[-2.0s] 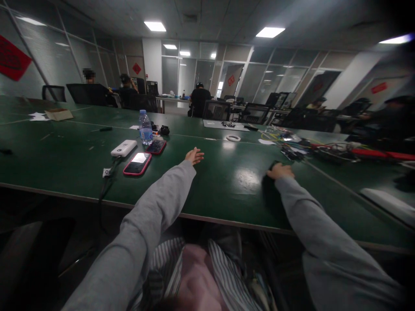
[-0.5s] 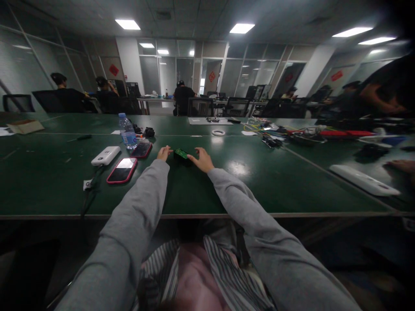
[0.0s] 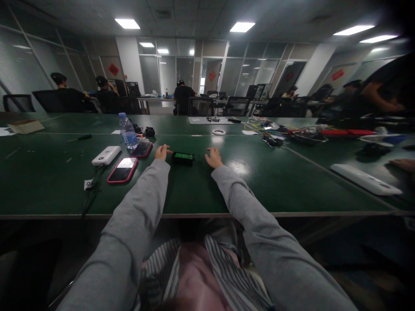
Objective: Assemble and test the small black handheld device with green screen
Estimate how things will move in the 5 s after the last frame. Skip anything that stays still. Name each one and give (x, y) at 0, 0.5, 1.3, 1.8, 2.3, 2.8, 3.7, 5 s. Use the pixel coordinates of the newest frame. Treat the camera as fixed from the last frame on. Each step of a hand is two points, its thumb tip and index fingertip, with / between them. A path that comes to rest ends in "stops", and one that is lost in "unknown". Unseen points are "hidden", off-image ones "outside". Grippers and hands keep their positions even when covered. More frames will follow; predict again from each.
black device casing with green front: (184, 159) (186, 159) (188, 159) (189, 159) (188, 158) (188, 157) (186, 155) (190, 152)
left hand: (165, 144)/(169, 147) (168, 145)/(171, 149) (172, 145)/(174, 147) (170, 144)/(174, 147) (179, 147)/(178, 149) (188, 165)/(185, 146) (190, 159)/(187, 144) (190, 150)/(186, 149)

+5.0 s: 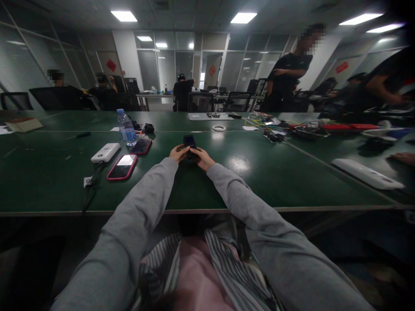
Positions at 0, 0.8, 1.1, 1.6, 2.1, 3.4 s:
black device casing with green front: (190, 148) (190, 146) (188, 147) (186, 148) (180, 147) (185, 149)

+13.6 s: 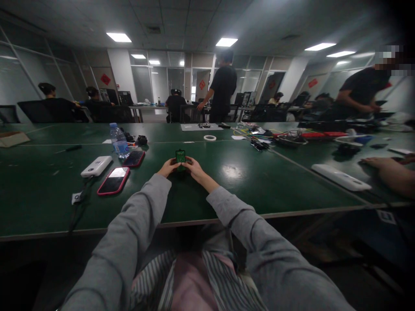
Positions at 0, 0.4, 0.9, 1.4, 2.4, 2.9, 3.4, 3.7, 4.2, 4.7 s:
left hand: (181, 163)/(180, 159) (181, 163)/(180, 159) (181, 163)/(180, 159) (180, 165)/(178, 156) (177, 163)/(176, 156) (175, 154)/(177, 153) (178, 157)/(178, 153) (178, 157)/(178, 153) (178, 156)/(178, 153) (173, 153)/(174, 150)

